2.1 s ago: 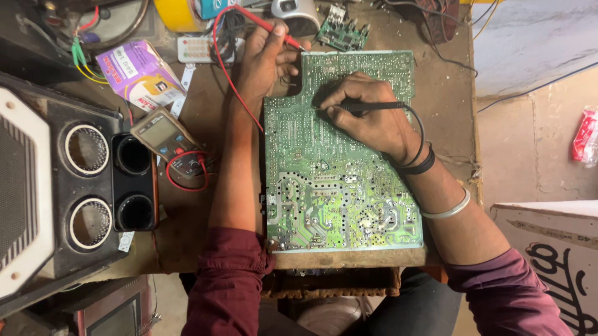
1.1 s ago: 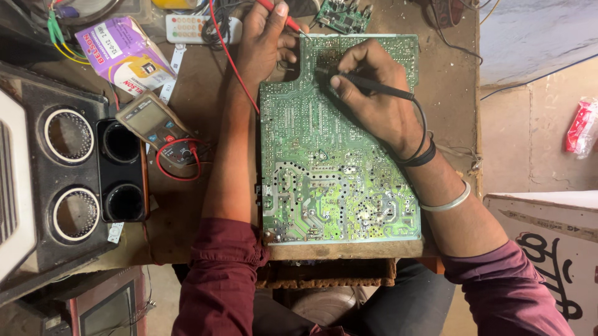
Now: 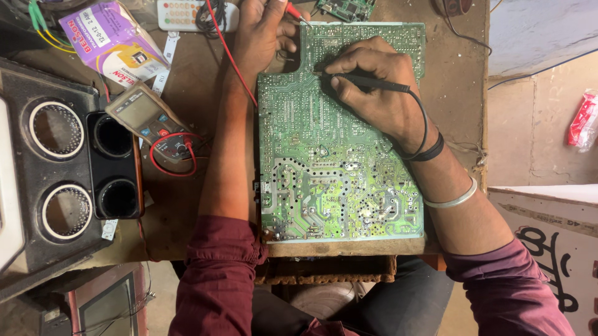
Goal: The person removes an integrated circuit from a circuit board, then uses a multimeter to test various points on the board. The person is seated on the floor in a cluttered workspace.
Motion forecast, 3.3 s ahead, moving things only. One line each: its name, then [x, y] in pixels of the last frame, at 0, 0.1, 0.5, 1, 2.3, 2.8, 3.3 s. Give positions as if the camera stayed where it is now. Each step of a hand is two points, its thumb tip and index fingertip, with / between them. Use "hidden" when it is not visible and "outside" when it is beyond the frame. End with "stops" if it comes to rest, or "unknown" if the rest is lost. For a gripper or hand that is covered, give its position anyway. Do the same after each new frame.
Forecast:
red multimeter probe: [285, 5] [286, 5] [291, 6] [297, 16] hidden hidden hidden
left hand: outside outside outside outside/[299, 5] [281, 4]/[293, 13] stops

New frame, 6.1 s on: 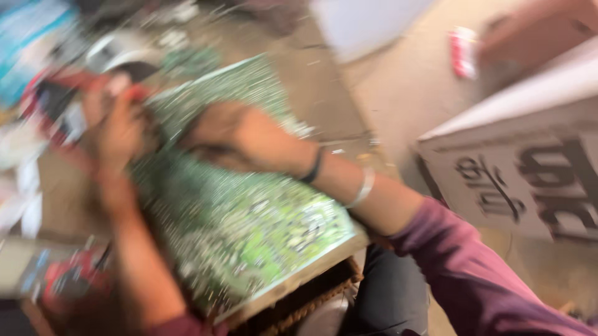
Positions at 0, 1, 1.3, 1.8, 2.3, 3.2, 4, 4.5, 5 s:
red multimeter probe: [103, 84] [100, 96] [100, 97] [95, 97] [95, 98] [86, 87] [90, 90] stops
black multimeter probe: [215, 151] [226, 154] [225, 154] [225, 152] [219, 151] [196, 158] [213, 148] [212, 138] [214, 142]
left hand: [139, 90]/[146, 79] [108, 94]/[119, 106] [108, 93]/[118, 104] [103, 98]/[116, 106] [103, 90]/[115, 101] [99, 89]/[112, 86] [107, 89]/[120, 83] stops
right hand: [201, 156]/[190, 146] [206, 162]/[192, 149] [205, 163]/[190, 149] [204, 162]/[188, 149] [201, 161]/[185, 150] [179, 172]/[163, 155] [190, 165]/[180, 149] [187, 149]/[180, 133] [192, 155]/[185, 140]

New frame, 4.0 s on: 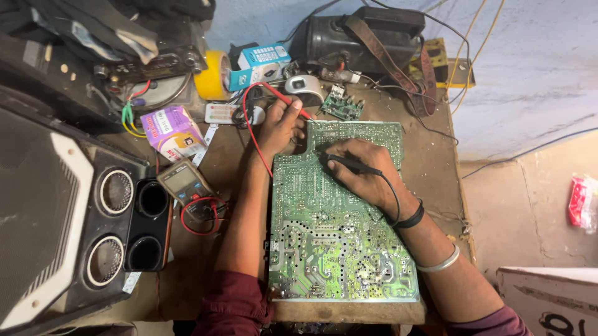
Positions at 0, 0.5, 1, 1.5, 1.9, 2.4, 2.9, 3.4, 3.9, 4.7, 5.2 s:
black multimeter probe: [352, 164] [355, 158] [354, 161] [354, 165] [383, 149] [394, 142] [377, 142] [394, 139] [392, 142] [380, 142] [383, 144]
right hand: [332, 167]/[331, 154] [335, 157]/[335, 145] [335, 162]/[335, 151] [337, 166]/[334, 156] [364, 142]/[360, 139] [372, 132]/[367, 128] [361, 133]/[352, 124] [382, 129]/[368, 123] [375, 132]/[366, 131] [367, 135]/[359, 135] [367, 134]/[361, 133]

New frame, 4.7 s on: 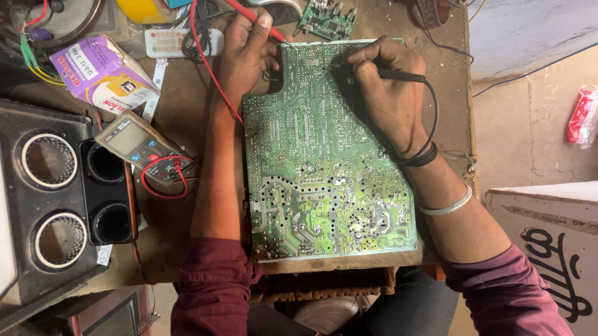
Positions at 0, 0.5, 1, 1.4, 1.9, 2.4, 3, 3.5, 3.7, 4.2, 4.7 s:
black multimeter probe: [383, 73] [388, 76] [387, 72] [385, 69] [383, 65] [380, 64] stops
right hand: [366, 64]/[356, 62] [368, 61]/[360, 61] [299, 217]/[296, 211] [313, 230]/[307, 221] [349, 53]/[349, 43] [348, 59]/[344, 47] [362, 44]/[352, 39] [369, 50]/[352, 52] stops

